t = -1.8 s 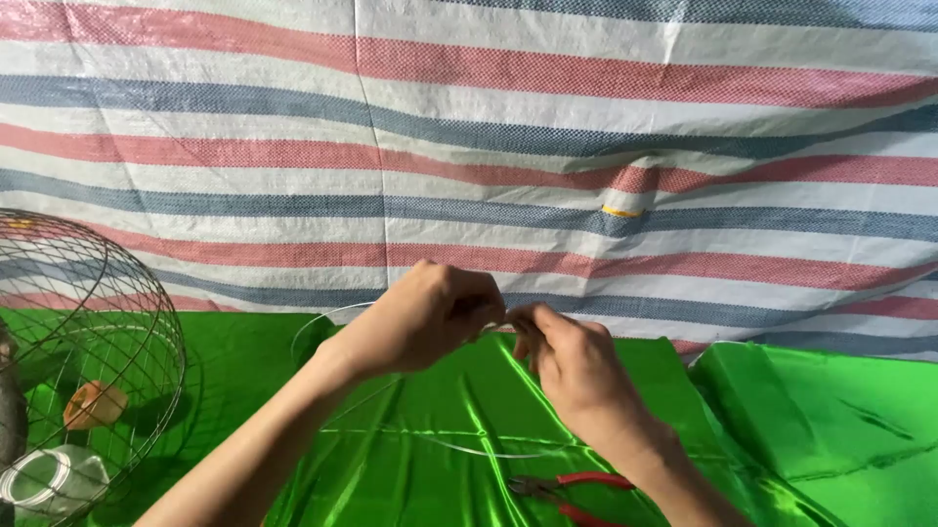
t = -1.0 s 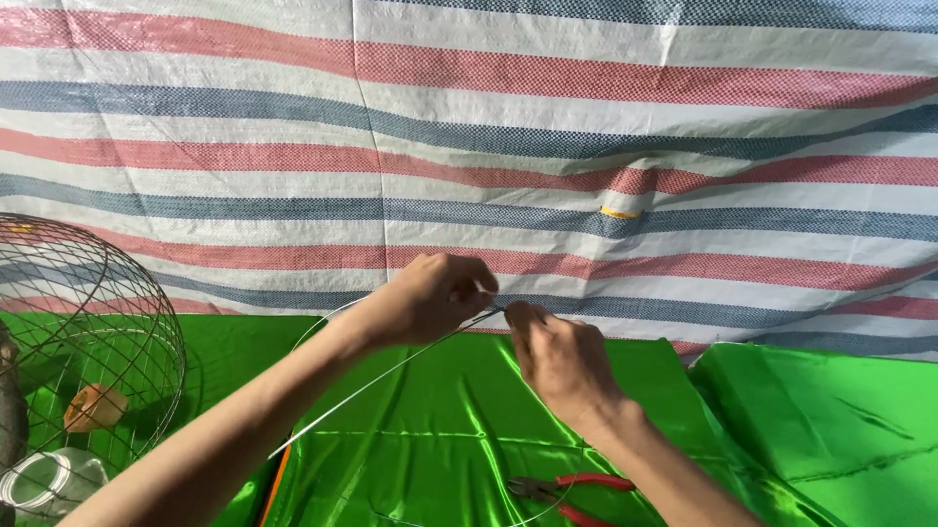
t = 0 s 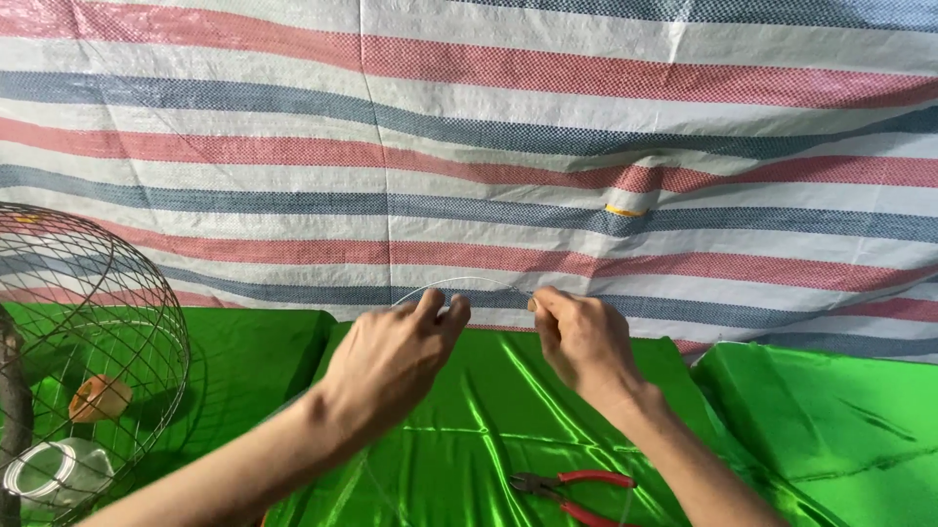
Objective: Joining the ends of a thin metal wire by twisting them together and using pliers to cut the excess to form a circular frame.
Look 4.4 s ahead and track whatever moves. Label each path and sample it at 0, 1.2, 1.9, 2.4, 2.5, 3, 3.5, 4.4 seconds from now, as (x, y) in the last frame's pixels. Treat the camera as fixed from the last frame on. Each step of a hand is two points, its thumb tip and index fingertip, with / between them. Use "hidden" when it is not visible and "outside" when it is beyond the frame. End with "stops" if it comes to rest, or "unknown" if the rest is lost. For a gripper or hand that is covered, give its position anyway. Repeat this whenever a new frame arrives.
thin silver wire loop: (476, 398) (485, 414) (475, 414) (470, 427) (472, 429) (467, 430) (453, 394) (434, 407)
left hand: (420, 331)/(453, 313) (493, 344)/(497, 320) (470, 338)/(499, 319) (480, 321)/(484, 316) (475, 321)/(481, 322) (483, 331)/(492, 330) (509, 311)/(515, 311) (504, 331)/(520, 335)
right hand: (537, 312)/(542, 328) (537, 313)/(531, 348) (527, 323)/(518, 338) (520, 326)/(514, 335) (513, 326)/(505, 329) (526, 327)/(513, 324) (543, 310)/(529, 298) (535, 333)/(522, 312)

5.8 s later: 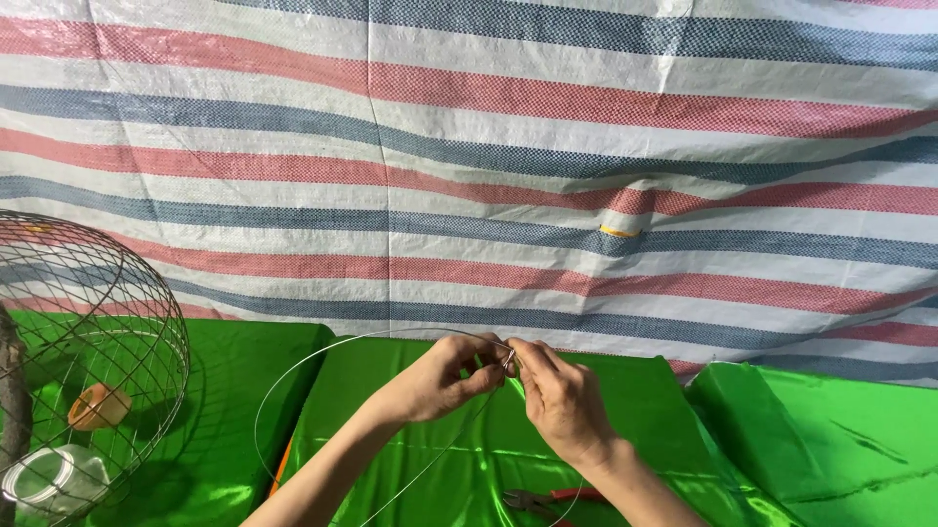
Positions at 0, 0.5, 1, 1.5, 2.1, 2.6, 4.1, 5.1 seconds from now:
thin silver wire loop: (418, 432) (421, 429) (430, 423) (415, 422) (372, 436) (357, 442) (381, 427) (388, 396)
left hand: (504, 372)/(507, 381) (500, 371)/(506, 374) (501, 367)/(519, 366) (511, 376)/(513, 382) (513, 386)/(508, 394) (509, 391)/(510, 385) (507, 348)/(507, 353) (504, 355)/(512, 339)
right hand: (520, 363)/(510, 340) (530, 365)/(510, 334) (478, 400)/(514, 340) (484, 404)/(516, 351) (499, 400)/(525, 382) (498, 386)/(524, 389) (532, 321)/(524, 380) (528, 342)/(509, 382)

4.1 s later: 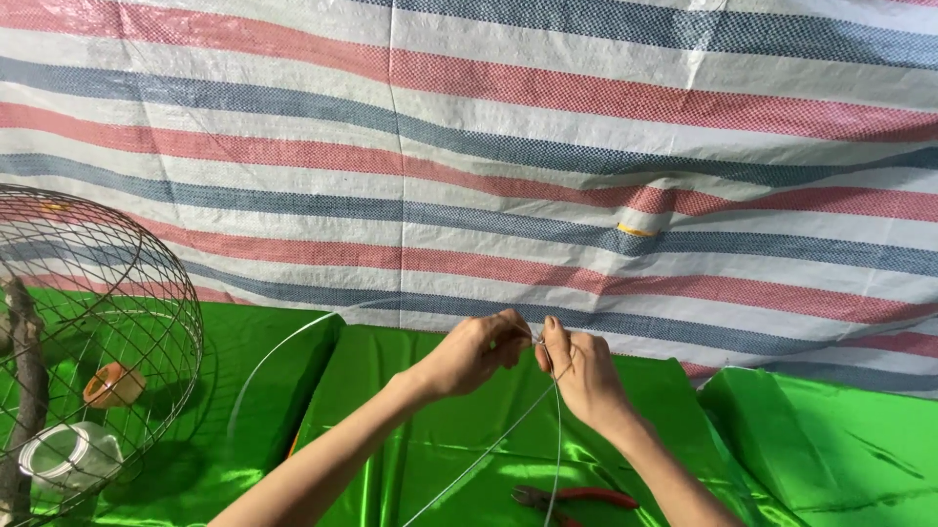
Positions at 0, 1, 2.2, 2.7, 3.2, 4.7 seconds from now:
thin silver wire loop: (396, 417) (404, 386) (410, 397) (408, 402) (409, 403) (404, 377)
left hand: (524, 343)/(525, 348) (521, 350)/(530, 334) (511, 414)/(517, 431) (491, 426)/(489, 412) outside (485, 470)/(476, 462)
right hand: (551, 317)/(541, 376) (546, 338)/(525, 377) (523, 405)/(493, 452) (522, 423)/(489, 450) (517, 423)/(489, 445) (491, 461)/(485, 450)

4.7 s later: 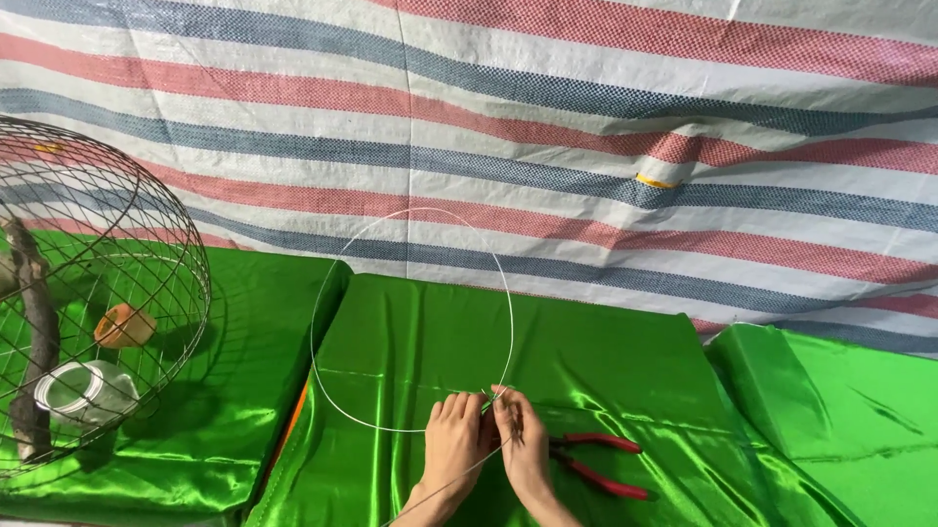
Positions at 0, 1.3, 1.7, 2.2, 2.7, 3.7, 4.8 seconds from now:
thin silver wire loop: (412, 322) (380, 351) (371, 360) (369, 355) (366, 328) (355, 348) (353, 385)
red-handled cutting pliers: (580, 454) (580, 454) (583, 455) (587, 450) (545, 415) (525, 422) (599, 419)
left hand: (492, 412)/(483, 404) (480, 406)/(481, 410) (479, 402)/(484, 415) (468, 384)/(454, 414) (461, 342)/(443, 371) (460, 367)/(447, 387) (498, 416)/(496, 415)
right hand: (498, 403)/(492, 393) (568, 473)/(568, 429) (583, 479)/(577, 437) (568, 455)/(571, 467) (489, 412)/(466, 399) (464, 422)/(450, 428) (575, 439)/(590, 397)

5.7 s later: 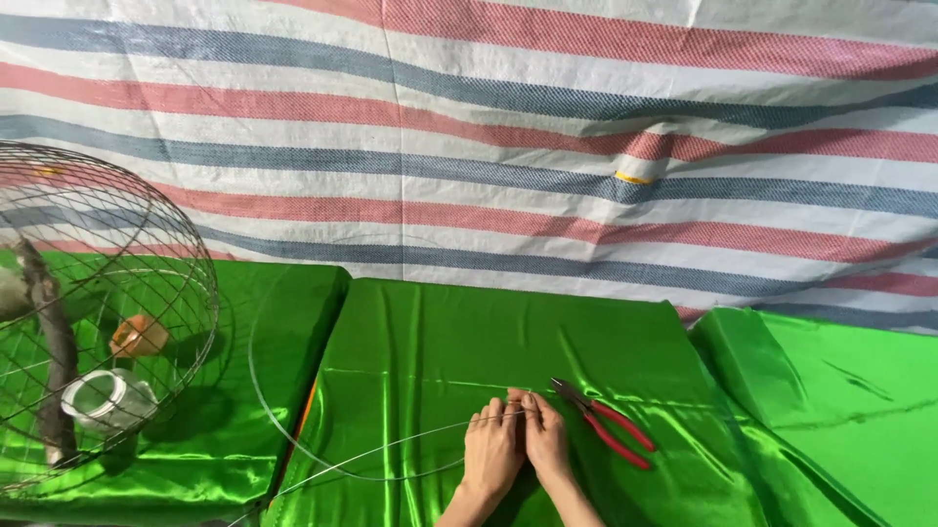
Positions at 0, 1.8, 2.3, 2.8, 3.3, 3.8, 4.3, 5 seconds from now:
thin silver wire loop: (384, 373) (368, 446) (380, 399) (408, 370) (410, 357) (414, 350) (414, 345) (413, 341)
left hand: (518, 421)/(515, 401) (348, 323)/(345, 320) (389, 251)/(370, 271) (416, 251)/(389, 272) (395, 245)/(378, 265) (409, 238)/(379, 260) stops

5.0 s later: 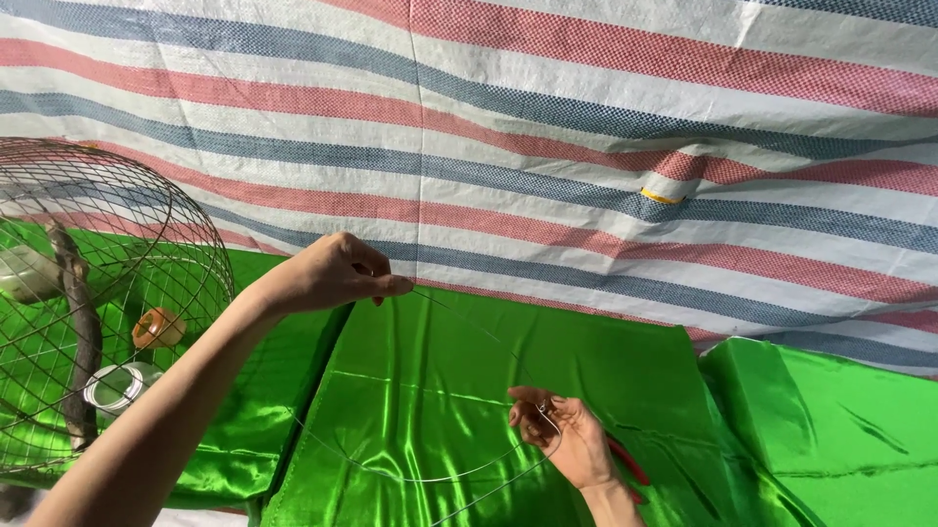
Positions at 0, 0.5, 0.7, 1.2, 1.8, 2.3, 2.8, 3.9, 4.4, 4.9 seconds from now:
thin silver wire loop: (403, 379) (405, 379) (404, 379) (405, 378) (397, 365) (378, 361) (453, 344) (435, 362) (428, 369) (419, 381)
left hand: (410, 285)/(373, 307) (402, 286)/(369, 310) (404, 286)/(372, 309) (404, 286)/(368, 309) (442, 300)/(408, 311) (470, 274)/(448, 274) (531, 338)/(524, 329) (513, 422)/(512, 436) (519, 419)/(521, 431) (515, 419)/(521, 419)
right hand: (554, 398)/(515, 395) (555, 395)/(518, 392) (554, 395)/(516, 393) (553, 396)/(515, 394) (525, 402)/(492, 384) (527, 387)/(512, 382) (544, 378)/(532, 371) (525, 401)/(517, 389) (528, 398)/(507, 380) (519, 407)/(506, 396)

